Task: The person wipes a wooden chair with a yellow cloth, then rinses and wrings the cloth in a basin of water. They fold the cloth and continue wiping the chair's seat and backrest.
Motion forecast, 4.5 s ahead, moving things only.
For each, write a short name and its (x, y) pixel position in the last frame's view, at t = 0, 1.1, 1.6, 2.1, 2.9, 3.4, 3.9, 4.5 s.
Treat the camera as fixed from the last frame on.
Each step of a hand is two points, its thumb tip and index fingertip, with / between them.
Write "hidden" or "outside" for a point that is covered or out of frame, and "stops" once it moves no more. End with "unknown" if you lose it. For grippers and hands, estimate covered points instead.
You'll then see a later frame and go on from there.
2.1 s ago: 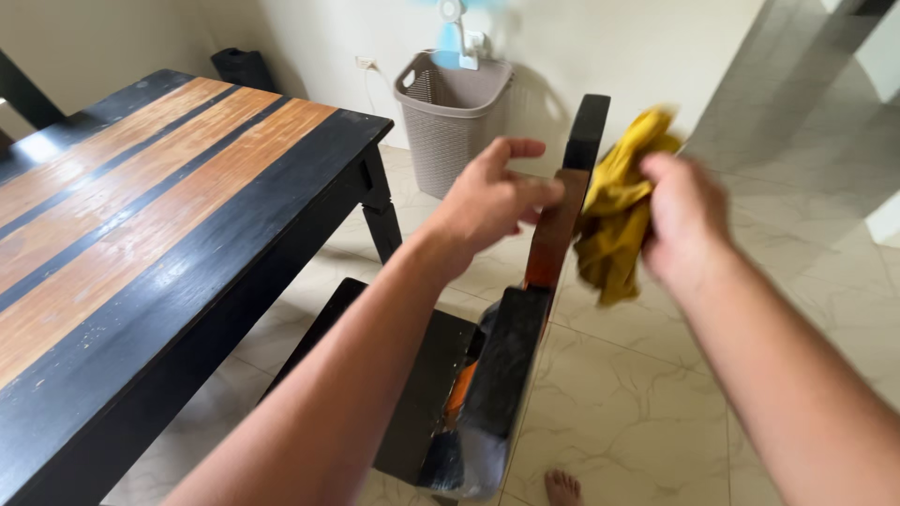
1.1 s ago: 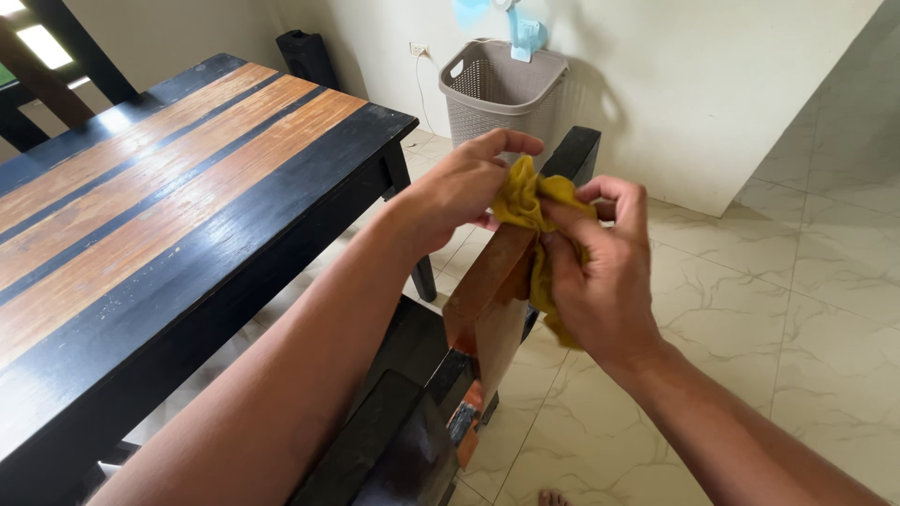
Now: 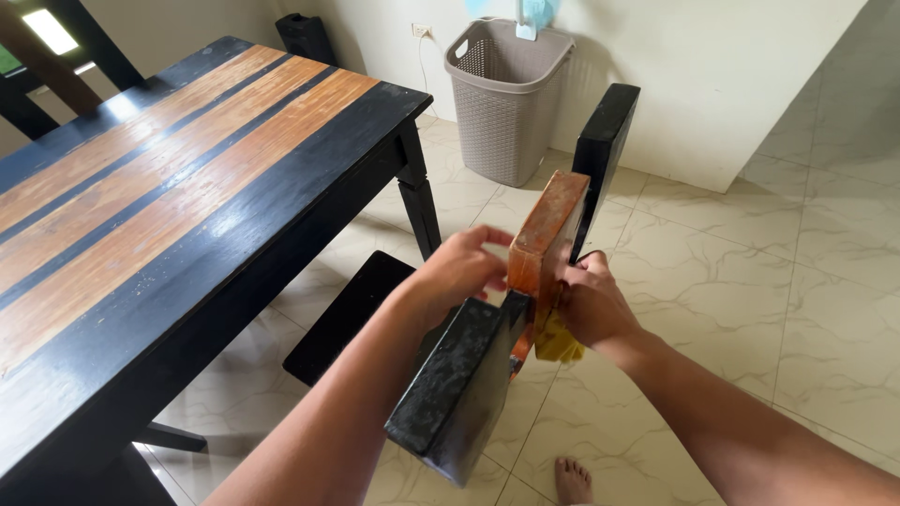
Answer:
yellow cloth: (560, 335) (528, 431) (548, 405) (493, 352) (475, 352) (479, 360) (464, 385) (431, 227)
left hand: (506, 271)/(513, 245) (502, 355)/(508, 338) (508, 344)/(509, 332) (460, 320)/(462, 314) (436, 332)/(443, 324) (466, 340)/(478, 328) (436, 362)/(448, 354) (418, 201)/(430, 189)
right hand: (565, 290)/(543, 274) (532, 398)/(502, 366) (540, 412)/(552, 373) (585, 394)/(574, 374) (571, 376)/(559, 352) (588, 395)/(588, 382) (557, 414)/(552, 397) (599, 337)/(587, 331)

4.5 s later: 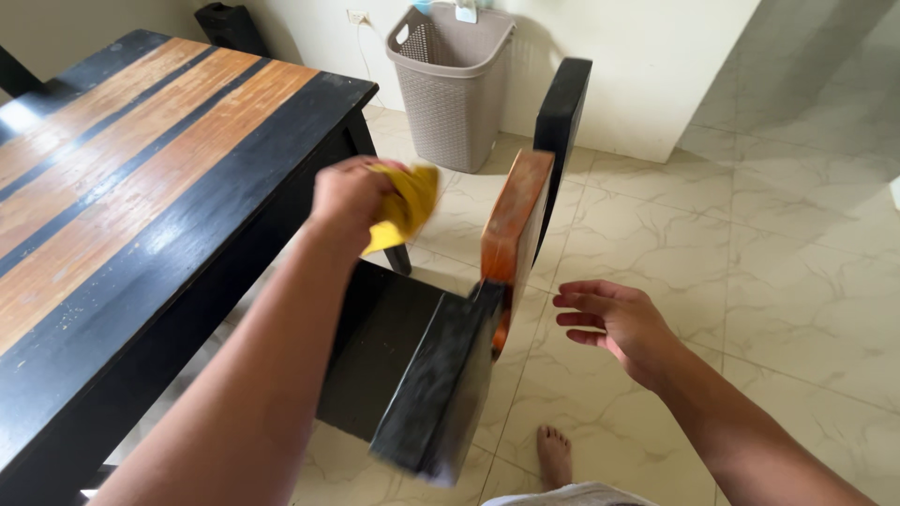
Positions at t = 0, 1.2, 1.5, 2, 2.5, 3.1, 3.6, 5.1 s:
yellow cloth: (404, 205) (567, 311) (545, 297) (557, 294) (590, 276) (576, 225) (573, 147) (561, 83)
left hand: (388, 180)/(399, 166) (487, 260)/(486, 261) (428, 274)/(433, 265) (525, 222)/(542, 235) (474, 180)/(485, 167) (527, 97)/(531, 73) (486, 202)/(470, 193) (503, 104)/(488, 94)
right hand: (575, 294)/(562, 292) (585, 303)/(592, 320) (552, 285)/(549, 291) (564, 308)/(564, 269) (593, 263)/(579, 232) (571, 222)/(584, 196) (550, 122)/(578, 93) (578, 51)/(547, 35)

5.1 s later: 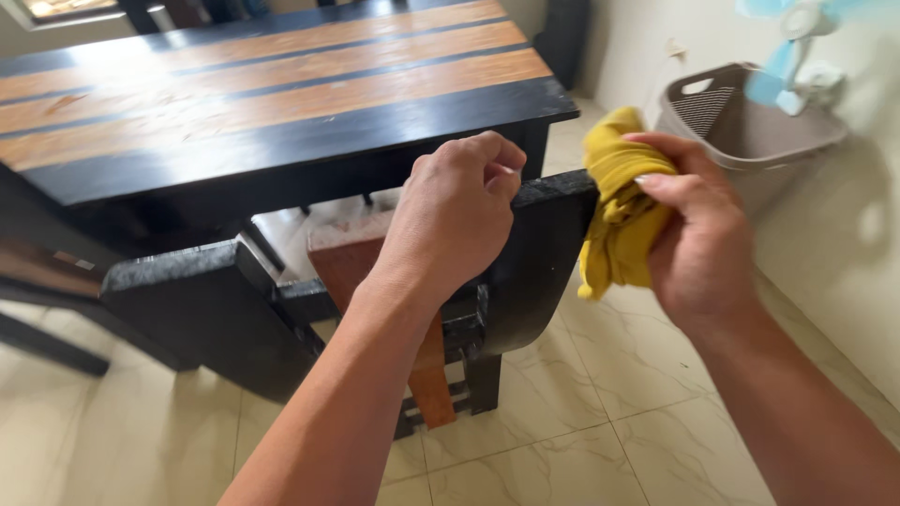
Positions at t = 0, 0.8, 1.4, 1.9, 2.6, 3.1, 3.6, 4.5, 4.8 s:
yellow cloth: (622, 204) (579, 292) (565, 329) (567, 320) (541, 164) (567, 205) (507, 198) (565, 296) (558, 291)
left hand: (508, 176)/(516, 161) (526, 197)/(529, 190) (531, 211)/(502, 133) (479, 194)/(490, 138) (493, 175)/(409, 142) (492, 189)/(413, 152) (430, 196)/(423, 172) (487, 200)/(473, 180) (494, 186)/(490, 175)
right hand: (661, 185)/(640, 150) (587, 223)/(575, 220) (577, 268)/(563, 264) (579, 255)/(563, 247) (563, 141)/(512, 141) (561, 169)/(531, 173) (516, 213)/(479, 207) (529, 258)/(508, 273) (510, 278)/(499, 291)

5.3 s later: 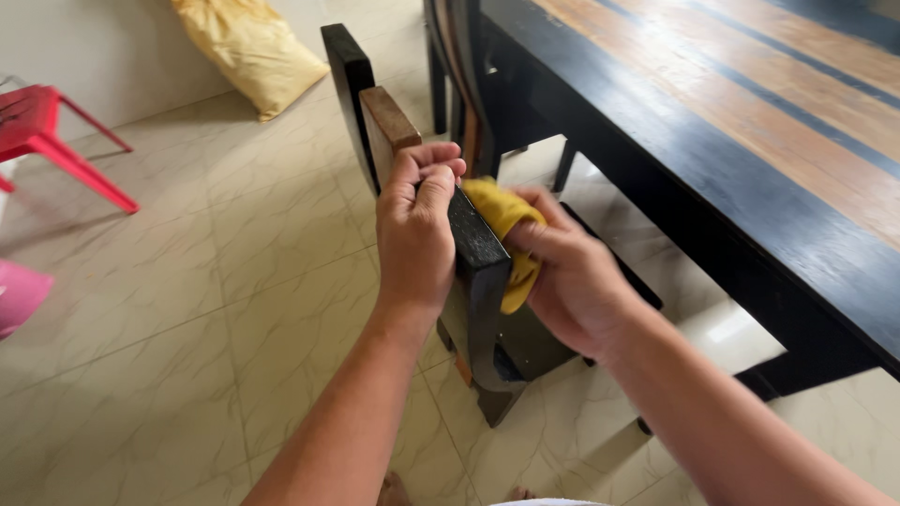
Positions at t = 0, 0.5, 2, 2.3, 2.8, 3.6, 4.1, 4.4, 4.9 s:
yellow cloth: (509, 236) (506, 349) (356, 435) (191, 396) (359, 420) (301, 315) (262, 325) (304, 343) (269, 332)
left hand: (441, 162)/(457, 149) (480, 210)/(438, 159) (143, 373)/(155, 363) (106, 347)/(158, 350) (195, 375)/(190, 336) (226, 371)/(170, 306) (228, 377)/(167, 313) (225, 381)/(162, 314) (223, 375)/(171, 306)
right hand: (519, 225)/(499, 202) (487, 313)/(477, 305) (330, 399)/(332, 387) (180, 396)/(185, 371) (339, 408)/(343, 389) (293, 310)/(292, 303) (259, 329)/(248, 310) (298, 345)/(297, 330) (265, 334)/(254, 318)

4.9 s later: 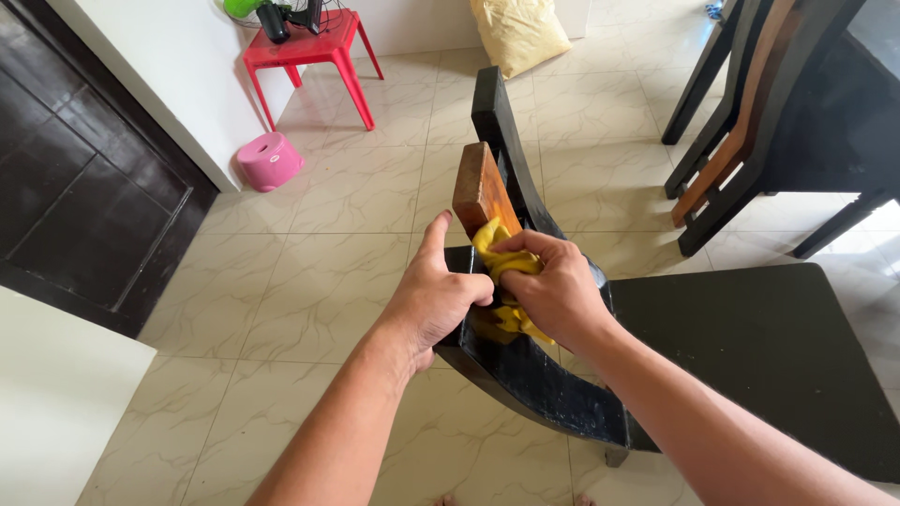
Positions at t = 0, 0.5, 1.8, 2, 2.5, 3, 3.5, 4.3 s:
yellow cloth: (508, 274) (559, 358) (545, 331) (561, 348) (557, 279) (569, 280) (537, 193) (538, 216)
left hand: (483, 297)/(445, 215) (479, 295)/(446, 212) (495, 283)/(464, 199) (487, 286)/(456, 202) (481, 293)/(457, 212) (489, 299)/(465, 217) (488, 295)/(464, 212) (494, 292)/(462, 208)
right hand: (506, 275)/(499, 256) (561, 353)/(558, 333) (543, 308)/(544, 304) (557, 324)/(556, 323) (546, 247)/(542, 248) (549, 237)/(555, 246) (526, 148)/(519, 148) (534, 176)/(520, 163)

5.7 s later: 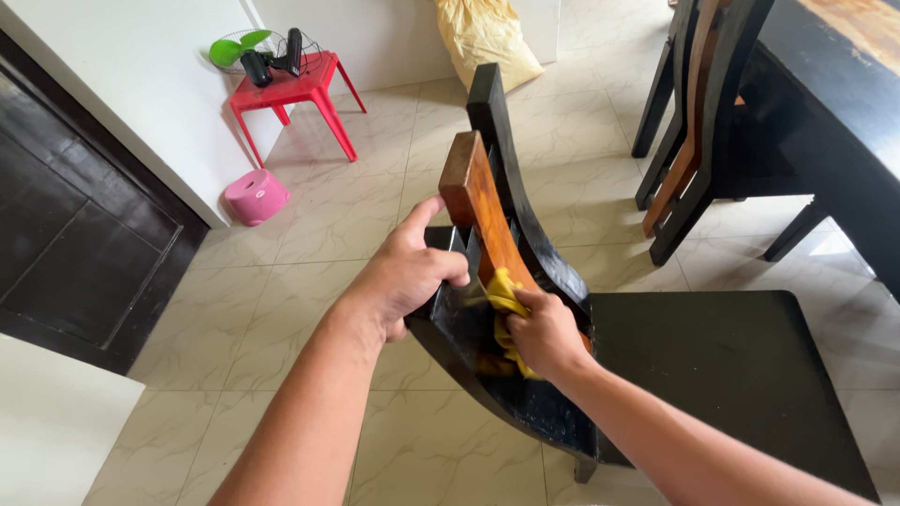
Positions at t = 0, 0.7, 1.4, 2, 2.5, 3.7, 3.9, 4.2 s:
yellow cloth: (508, 320) (564, 363) (627, 343) (622, 364) (631, 373) (833, 372) (780, 396) (610, 417)
left hand: (459, 273)/(446, 199) (524, 235)/(520, 173) (539, 218)/(551, 161) (549, 176)/(578, 123) (619, 266)/(679, 245) (739, 232)/(743, 258) (745, 252)/(740, 284) (648, 346)/(634, 355)
right hand: (511, 316)/(511, 288) (567, 343)/(559, 320) (649, 317)/(641, 299) (654, 338)/(650, 321) (684, 348)/(684, 334) outside outside (644, 378)/(624, 379)

